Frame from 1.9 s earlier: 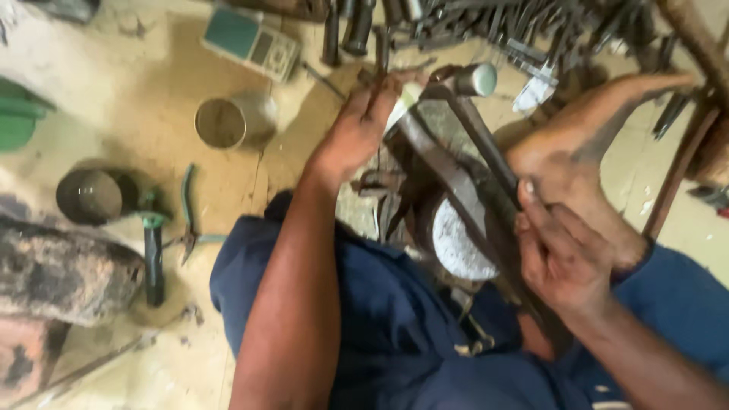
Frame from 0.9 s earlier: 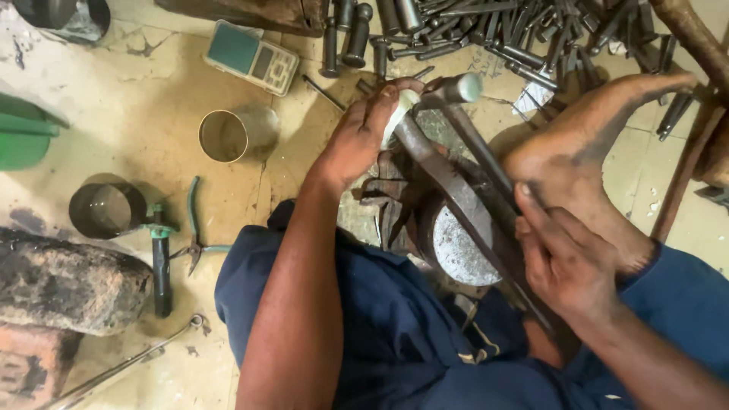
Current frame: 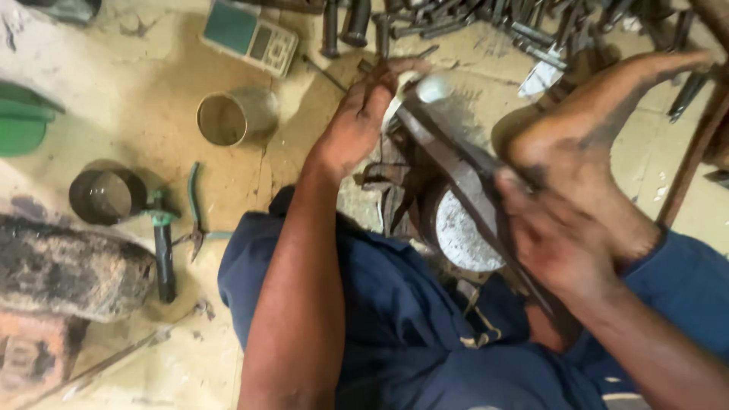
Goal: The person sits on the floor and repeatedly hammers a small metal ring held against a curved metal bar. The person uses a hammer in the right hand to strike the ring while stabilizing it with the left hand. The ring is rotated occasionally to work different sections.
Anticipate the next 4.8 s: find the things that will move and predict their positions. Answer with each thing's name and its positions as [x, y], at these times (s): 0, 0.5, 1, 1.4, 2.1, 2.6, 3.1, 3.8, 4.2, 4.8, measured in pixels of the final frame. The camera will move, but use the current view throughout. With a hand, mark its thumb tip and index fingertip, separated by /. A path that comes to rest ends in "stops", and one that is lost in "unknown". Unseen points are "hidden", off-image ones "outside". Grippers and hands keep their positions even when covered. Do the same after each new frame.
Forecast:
small metal hammer: [465, 146] [473, 138] [476, 138] [457, 150] [472, 136] [485, 137] [463, 152] [484, 144] [468, 149] [453, 157]
silver metal ring (bangle): [396, 100] [396, 100] [398, 103] [391, 109] [395, 95] [399, 103] [397, 115] [403, 104] [397, 116] [389, 114]
left hand: [382, 95]/[408, 83] [377, 100]/[405, 88] [379, 100]/[404, 89] [376, 65]/[417, 83] [376, 88]/[388, 105] [382, 87]/[410, 98] [390, 79]/[397, 109] [389, 92]/[413, 87] [388, 92]/[411, 85] [382, 87]/[412, 83]
right hand: [520, 217]/[503, 185] [523, 214]/[515, 179] [519, 213]/[514, 182] [510, 217]/[504, 181] [525, 218]/[518, 182] [527, 213]/[524, 177] [513, 220]/[507, 185] [527, 214]/[526, 182] [521, 216]/[515, 184] [512, 221]/[500, 188]

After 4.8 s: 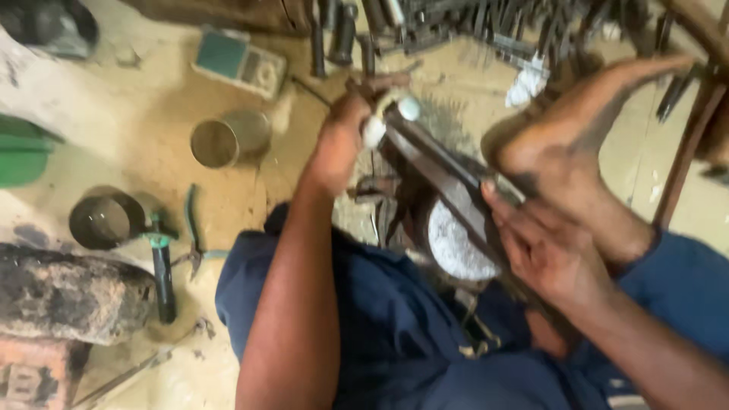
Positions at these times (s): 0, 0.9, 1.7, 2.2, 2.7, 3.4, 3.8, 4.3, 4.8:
small metal hammer: [442, 159] [449, 164] [451, 157] [452, 151] [442, 156] [454, 141] [448, 157] [459, 148] [477, 138]
silver metal ring (bangle): [378, 120] [391, 118] [385, 116] [390, 112] [388, 108] [387, 114] [384, 118] [380, 124] [383, 114]
left hand: [369, 94]/[399, 88] [378, 94]/[401, 95] [369, 73]/[374, 101] [377, 90]/[403, 93] [374, 71]/[386, 76] [372, 73]/[387, 85] [374, 86]/[387, 96] [368, 81]/[402, 80] [379, 92]/[394, 86]
right hand: [505, 221]/[490, 188] [509, 230]/[495, 198] [508, 229]/[495, 190] [515, 218]/[505, 185] [511, 220]/[502, 187] [521, 204]/[511, 167] [508, 226]/[495, 192] [508, 215]/[499, 178] [521, 207]/[521, 171]

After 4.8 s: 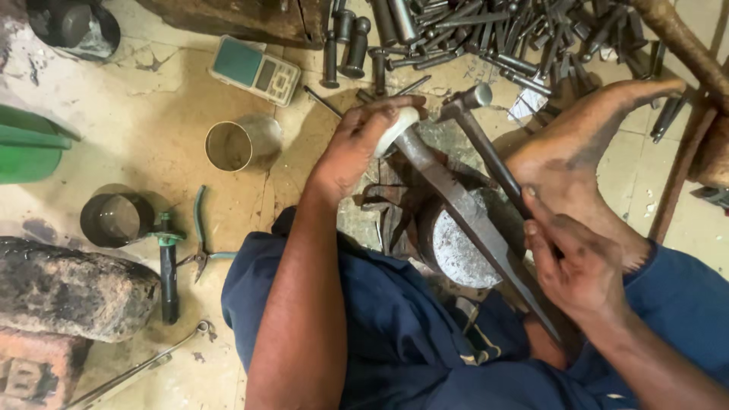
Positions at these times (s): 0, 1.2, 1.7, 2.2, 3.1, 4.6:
small metal hammer: [491, 157] [462, 172] [541, 201] outside stops
silver metal ring (bangle): [395, 130] [396, 130] [392, 123] [454, 247] outside outside
left hand: [392, 109]/[406, 103] [386, 104]/[411, 109] [369, 93]/[411, 103] [383, 216]/[471, 200] outside outside
right hand: [530, 224]/[530, 189] [515, 232]/[511, 201] [580, 280]/[573, 245] outside/[662, 406] outside outside

